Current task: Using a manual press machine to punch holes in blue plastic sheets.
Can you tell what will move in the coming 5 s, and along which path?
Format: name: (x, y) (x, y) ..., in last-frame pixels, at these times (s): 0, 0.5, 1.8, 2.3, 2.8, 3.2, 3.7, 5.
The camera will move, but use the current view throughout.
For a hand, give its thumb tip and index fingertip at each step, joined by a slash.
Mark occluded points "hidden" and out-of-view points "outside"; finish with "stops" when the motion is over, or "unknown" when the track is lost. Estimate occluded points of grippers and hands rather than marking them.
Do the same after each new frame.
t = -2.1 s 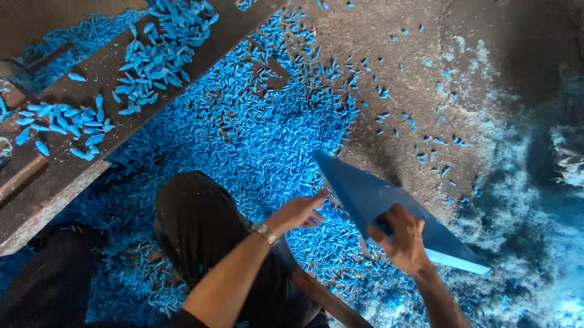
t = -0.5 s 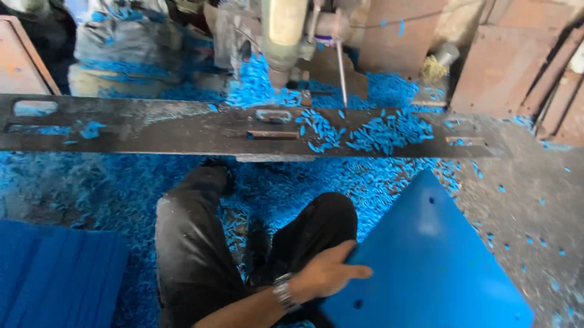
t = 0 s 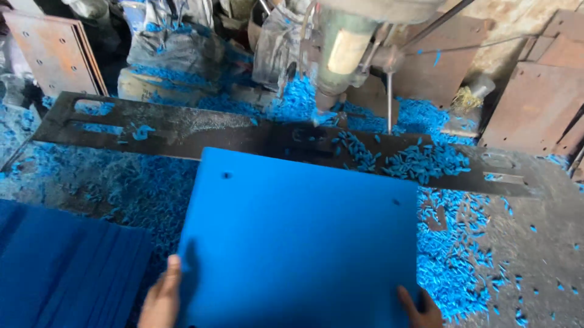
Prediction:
blue plastic sheet with corner holes: (301, 246) (247, 242) (267, 220) (259, 218) (258, 219) (257, 220) (260, 217) (264, 220)
metal drill press feed handle: (394, 59) (394, 59) (394, 59) (394, 59) (419, 47) (403, 84) (402, 74) hidden
right hand: (402, 290)/(404, 281) (340, 228)/(348, 221) (357, 133)/(352, 121) (503, 111)/(489, 107) (551, 21)/(536, 16) (435, 146)/(433, 135) (386, 131)/(382, 126) unknown

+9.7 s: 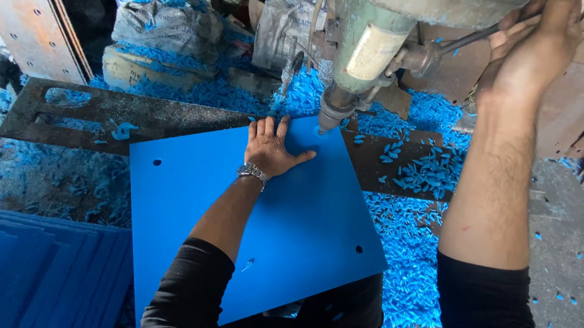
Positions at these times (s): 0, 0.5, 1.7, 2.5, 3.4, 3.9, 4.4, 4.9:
metal drill press feed handle: (451, 47) (448, 49) (450, 51) (447, 54) (450, 57) stops
right hand: outside/(537, 23) (554, 3)/(530, 29) (563, 14)/(527, 28) (562, 23)/(514, 49) (561, 32)/(518, 56) (563, 40)/(517, 72) (559, 44)/(510, 77) (553, 50)/(509, 80)

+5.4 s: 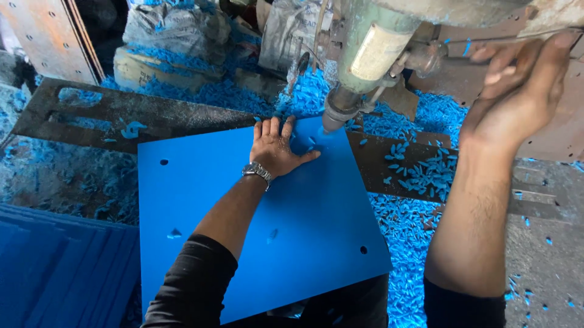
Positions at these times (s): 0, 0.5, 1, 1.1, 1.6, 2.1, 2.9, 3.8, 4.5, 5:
metal drill press feed handle: (453, 57) (451, 63) (452, 67) (451, 65) (453, 67) (454, 70) (450, 73) (446, 72) stops
right hand: (561, 59)/(517, 87) (559, 59)/(516, 89) (558, 60)/(513, 92) (553, 73)/(512, 101) (554, 73)/(508, 100) (555, 75)/(509, 103) (550, 85)/(505, 112) (539, 95)/(495, 122) (531, 103)/(488, 125) (527, 107)/(484, 126)

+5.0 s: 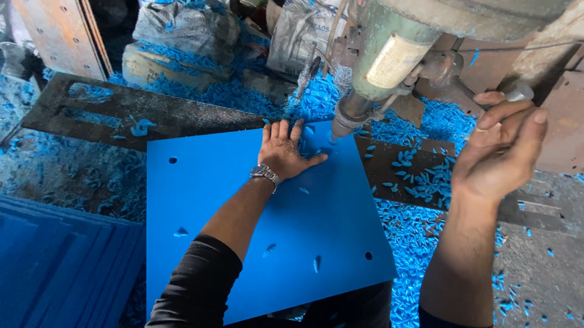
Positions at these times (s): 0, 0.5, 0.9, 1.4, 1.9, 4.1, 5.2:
blue plastic sheet with corner holes: (268, 224) (270, 221) (267, 223) (269, 223) (269, 223) (225, 253) (287, 253)
metal drill press feed handle: (458, 84) (463, 83) (457, 85) (459, 84) (465, 63) (459, 80) (459, 80)
right hand: (542, 119)/(498, 136) (544, 121)/(497, 138) (541, 119)/(493, 133) (541, 126)/(494, 145) outside/(560, 74) (334, 304)/(346, 257) outside/(373, 326)

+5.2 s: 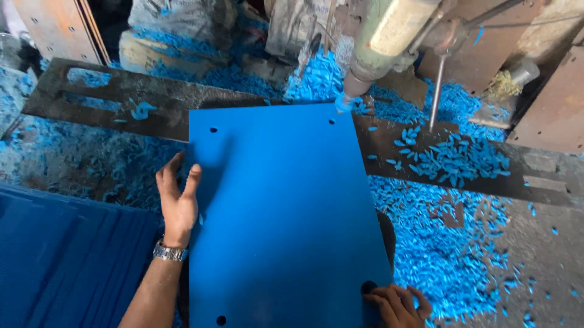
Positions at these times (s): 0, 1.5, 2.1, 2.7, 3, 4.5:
blue plastic sheet with corner holes: (283, 223) (285, 210) stops
metal drill press feed handle: (449, 38) (443, 28) (439, 63) (430, 61) (439, 46) hidden
left hand: (195, 167)/(177, 153) (317, 130)/(289, 94) (318, 131)/(291, 96) (319, 130)/(292, 95) (321, 137)/(294, 96) (320, 138)/(291, 96)
right hand: (362, 312)/(369, 290) (551, 71)/(540, 71) (429, 146)/(433, 120) (416, 113)/(393, 107) (490, 23)/(465, 5) unknown

